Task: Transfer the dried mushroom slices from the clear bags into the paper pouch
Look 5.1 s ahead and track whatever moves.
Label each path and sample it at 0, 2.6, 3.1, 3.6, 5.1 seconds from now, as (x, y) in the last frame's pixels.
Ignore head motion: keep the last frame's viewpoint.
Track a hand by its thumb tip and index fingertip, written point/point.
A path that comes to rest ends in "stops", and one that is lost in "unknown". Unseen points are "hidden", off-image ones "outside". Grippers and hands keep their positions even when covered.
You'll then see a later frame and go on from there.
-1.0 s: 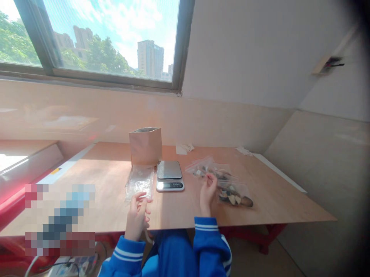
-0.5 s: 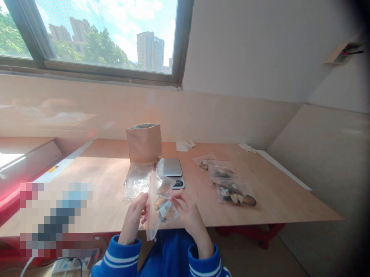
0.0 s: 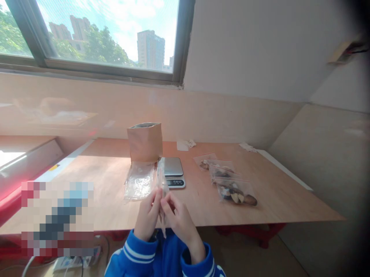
clear zip bag with red seal: (162, 192) (145, 173) (145, 176) (148, 176) (149, 176)
left hand: (162, 190)/(162, 201) (145, 165)/(151, 164) (143, 164)/(148, 162) (143, 165)/(151, 163) (145, 166)/(150, 167)
right hand: (165, 199)/(164, 208) (150, 163)/(142, 162) (144, 168)/(145, 162) (144, 170)/(145, 170) (143, 172)/(147, 174)

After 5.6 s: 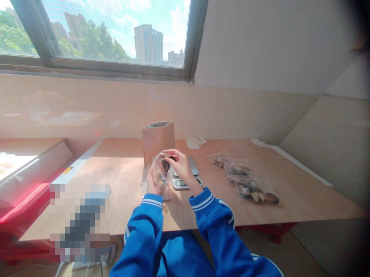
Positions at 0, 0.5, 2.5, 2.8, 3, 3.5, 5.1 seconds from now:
clear zip bag with red seal: (160, 175) hidden (152, 172) stops
handful of dried mushroom slices: (167, 162) (171, 132) hidden hidden hidden hidden hidden
small dried mushroom piece: hidden hidden (167, 159) (167, 159) (166, 158) (168, 156) (158, 124)
right hand: (166, 157)/(163, 153) (173, 129)/(174, 125) (155, 122)/(158, 124) (170, 128)/(167, 123) (167, 159)/(165, 161) (166, 164)/(165, 163) (159, 124)/(159, 127)

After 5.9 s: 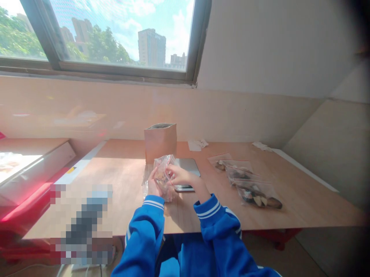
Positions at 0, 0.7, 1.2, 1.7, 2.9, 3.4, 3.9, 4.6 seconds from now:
brown paper pouch: (161, 143) (161, 143) (161, 143) (161, 143) (163, 154) (161, 154) (163, 153) (161, 150)
handful of dried mushroom slices: (163, 181) (164, 177) (169, 157) (163, 123) hidden hidden hidden hidden
right hand: (166, 185)/(160, 178) (160, 186)/(157, 180) (168, 157)/(168, 149) (162, 126)/(163, 116) (154, 138)/(159, 143) (157, 143)/(156, 140) (155, 139)/(160, 144) (154, 140)/(155, 139)

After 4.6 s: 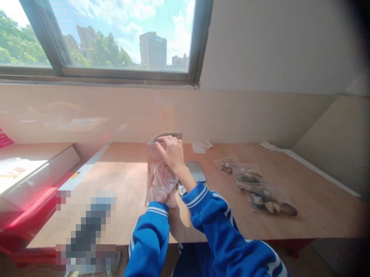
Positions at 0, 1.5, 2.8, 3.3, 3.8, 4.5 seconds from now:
clear zip bag with red seal: (163, 181) (174, 185) (188, 182) (168, 174) (169, 176) (174, 165)
brown paper pouch: (165, 153) (165, 145) stops
left hand: (155, 172)/(162, 165) (166, 173)/(165, 167) (179, 181)/(180, 167) unknown
right hand: (157, 143)/(158, 142) (191, 174)/(186, 170) (203, 172)/(202, 173) (190, 177)/(183, 177) (187, 178)/(186, 176) (188, 174)/(188, 173)

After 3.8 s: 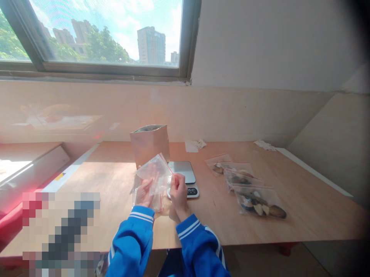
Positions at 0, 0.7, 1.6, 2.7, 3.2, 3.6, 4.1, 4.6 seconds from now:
clear zip bag with red seal: (156, 178) (161, 167) (151, 189) (149, 187) (145, 187) (147, 190) stops
left hand: (153, 178)/(148, 165) (159, 183)/(155, 175) (138, 193)/(134, 187) (127, 195)/(124, 188) (125, 199)/(121, 190) (132, 200)/(128, 192) (154, 185)/(156, 178) unknown
right hand: (174, 180)/(173, 178) (176, 176)/(176, 175) (170, 182)/(173, 169) (171, 180)/(167, 177) (176, 179)/(168, 183) (176, 178)/(168, 184) (176, 178)/(168, 186) (202, 185)/(191, 186)

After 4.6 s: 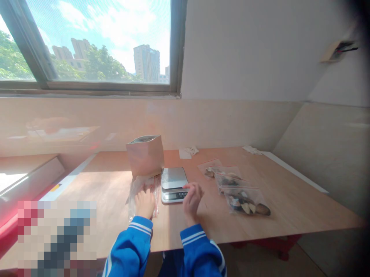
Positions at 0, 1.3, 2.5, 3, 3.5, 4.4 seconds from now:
clear zip bag of mushroom slices: (247, 203) (219, 213) (169, 223) (167, 222) (171, 223) (188, 227)
right hand: (193, 188)/(184, 190) (223, 215)/(223, 210) (166, 223)/(167, 235) (166, 220)/(166, 233) (175, 216)/(175, 230) (203, 212)/(191, 214)

